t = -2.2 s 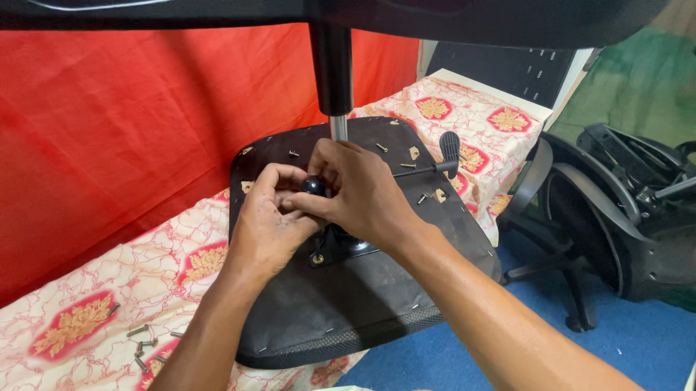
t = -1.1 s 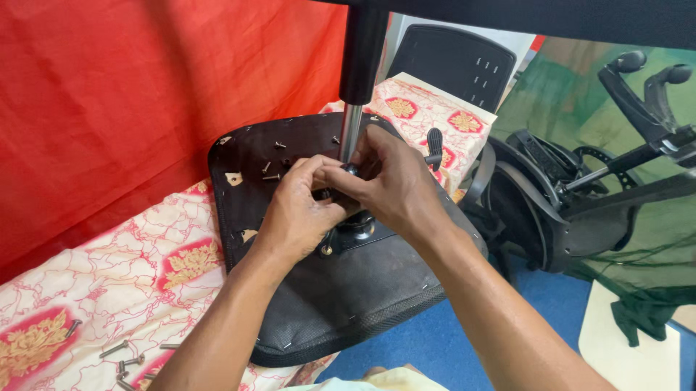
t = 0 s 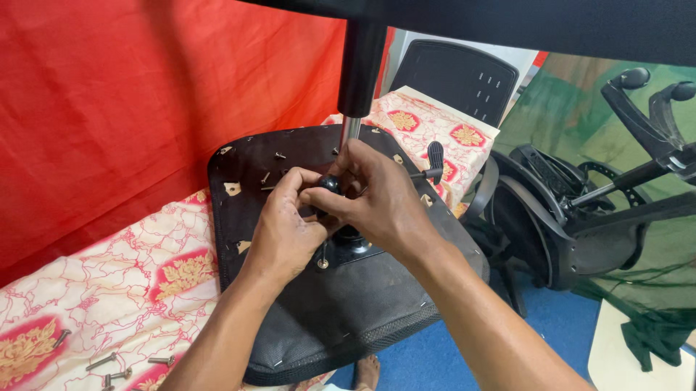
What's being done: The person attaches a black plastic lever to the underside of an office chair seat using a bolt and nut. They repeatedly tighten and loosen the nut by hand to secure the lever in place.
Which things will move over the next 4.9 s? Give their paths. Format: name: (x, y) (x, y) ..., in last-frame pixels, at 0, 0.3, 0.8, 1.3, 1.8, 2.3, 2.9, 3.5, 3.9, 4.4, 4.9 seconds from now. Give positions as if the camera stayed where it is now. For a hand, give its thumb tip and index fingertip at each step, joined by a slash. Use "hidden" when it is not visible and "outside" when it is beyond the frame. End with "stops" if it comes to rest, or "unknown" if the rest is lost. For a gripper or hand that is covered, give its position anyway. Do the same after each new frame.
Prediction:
black-handled screwdriver: (327, 189) (329, 194) (339, 188) (346, 187) (339, 194) (349, 192) (353, 194) (355, 193) (359, 197) (345, 196) (349, 193)
left hand: (337, 219)/(331, 189) (333, 208)/(321, 176) (339, 211)/(328, 178) (343, 212)/(343, 181) (349, 222)/(329, 183) (350, 224)/(345, 182) (347, 223)/(345, 186) (352, 220)/(340, 182) (359, 228)/(345, 198) (347, 229)/(338, 193) (352, 224)/(342, 194)
right hand: (312, 192)/(333, 178) (331, 191)/(321, 177) (337, 188)/(336, 170) (336, 198)/(337, 176) (319, 197)/(344, 186) (332, 192)/(366, 187) (336, 196)/(364, 189) (341, 199)/(342, 180) (332, 199)/(362, 192) (334, 205)/(356, 194) (332, 198)/(360, 187)

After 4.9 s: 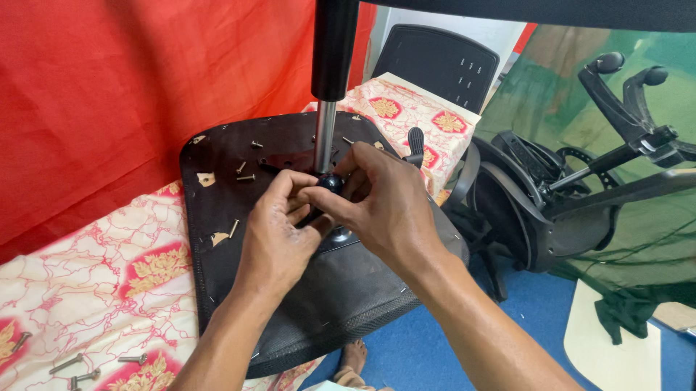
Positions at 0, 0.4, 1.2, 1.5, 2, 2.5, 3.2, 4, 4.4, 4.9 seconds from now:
black-handled screwdriver: (328, 187) (337, 195) (326, 187) (333, 187) (318, 187) (320, 189) (322, 186) (322, 188) (315, 189) (305, 197)
left hand: (333, 219)/(322, 188) (339, 227)/(325, 189) (333, 215)/(322, 192) (327, 226)/(322, 188) (325, 223)/(305, 188) (320, 217)/(303, 178) (334, 222)/(311, 191) (324, 217)/(322, 193) (320, 221)/(296, 178) (329, 222)/(308, 179)
right hand: (310, 193)/(340, 180) (309, 198)/(334, 185) (308, 187)/(339, 181) (313, 184)/(328, 173) (304, 202)/(308, 177) (312, 200)/(309, 173) (309, 196)/(318, 177) (313, 190)/(309, 181) (300, 195)/(332, 198) (304, 194)/(299, 173)

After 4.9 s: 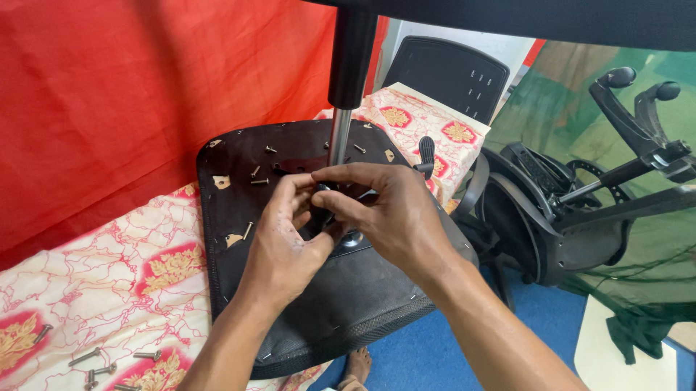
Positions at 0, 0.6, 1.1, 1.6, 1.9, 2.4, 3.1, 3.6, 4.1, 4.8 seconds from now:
left hand: (342, 225)/(324, 182) (335, 220)/(314, 184) (328, 237)/(312, 187) (335, 226)/(316, 195) (333, 224)/(330, 189) (336, 219)/(324, 186) (334, 222)/(319, 189) (325, 225)/(301, 190) (330, 229)/(312, 197) (320, 221)/(318, 199)
right hand: (321, 197)/(316, 176) (326, 198)/(318, 172) (302, 211)/(338, 197) (313, 198)/(320, 185) (315, 192)/(345, 191) (317, 209)/(335, 195) (326, 195)/(327, 180) (324, 209)/(310, 178) (311, 211)/(315, 185) (323, 208)/(309, 169)

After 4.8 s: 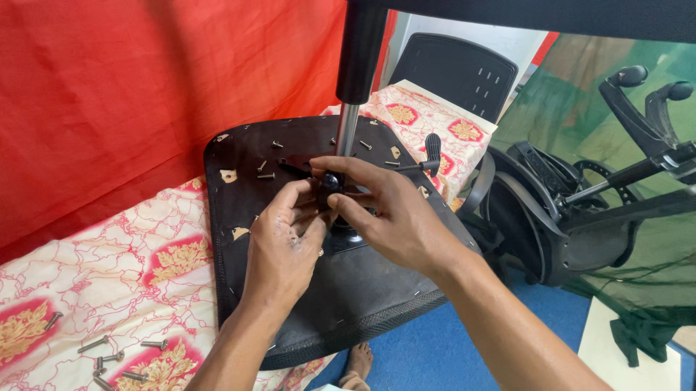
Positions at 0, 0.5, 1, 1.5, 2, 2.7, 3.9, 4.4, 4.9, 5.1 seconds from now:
left hand: (327, 217)/(324, 195) (332, 223)/(326, 187) (339, 218)/(318, 193) (334, 223)/(319, 195) (325, 224)/(312, 188) (324, 212)/(310, 181) (331, 219)/(320, 190) (331, 223)/(324, 190) (334, 224)/(327, 191) (335, 227)/(330, 192)
right hand: (330, 203)/(316, 164) (321, 202)/(341, 183) (322, 201)/(324, 169) (327, 209)/(312, 179) (317, 202)/(335, 182) (328, 198)/(337, 171) (331, 203)/(321, 171) (318, 200)/(336, 176) (319, 204)/(332, 185) (317, 204)/(330, 179)

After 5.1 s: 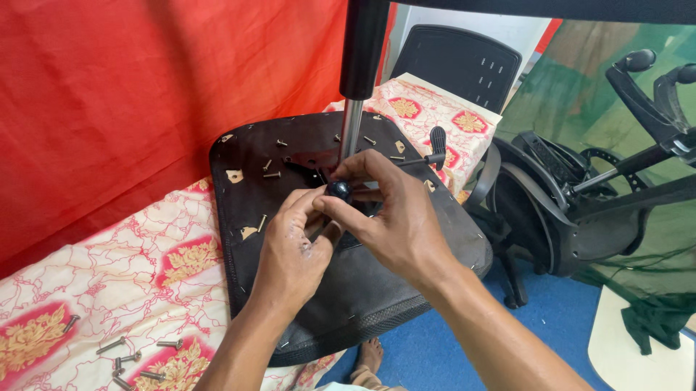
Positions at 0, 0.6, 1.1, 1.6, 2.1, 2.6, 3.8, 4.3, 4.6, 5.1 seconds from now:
black-handled screwdriver: (338, 193) (327, 196) (330, 194) (336, 196) (347, 193) (341, 196) (342, 197) (342, 201) (352, 190) (344, 197)
left hand: (341, 222)/(335, 186) (333, 224)/(317, 193) (337, 217)/(321, 197) (344, 223)/(340, 197) (350, 222)/(339, 187) (344, 231)/(335, 192) (351, 223)/(337, 192) (356, 220)/(333, 195) (344, 223)/(341, 187) (346, 220)/(336, 188)
right hand: (324, 200)/(335, 174) (308, 206)/(318, 177) (320, 211)/(319, 174) (340, 207)/(325, 173) (332, 201)/(351, 178) (332, 211)/(340, 179) (333, 208)/(333, 175) (344, 205)/(328, 176) (339, 197)/(347, 172) (346, 205)/(336, 173)

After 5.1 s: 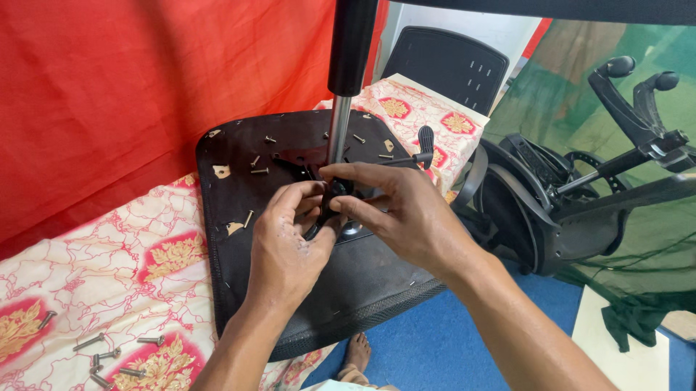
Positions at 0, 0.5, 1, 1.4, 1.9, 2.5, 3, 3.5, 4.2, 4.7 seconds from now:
right hand: (335, 204)/(326, 173) (332, 208)/(321, 175) (326, 195)/(337, 177) (336, 202)/(322, 175) (325, 203)/(319, 176) (322, 199)/(327, 178) (327, 191)/(340, 176) (331, 202)/(320, 172) (331, 201)/(319, 164) (325, 196)/(330, 167)

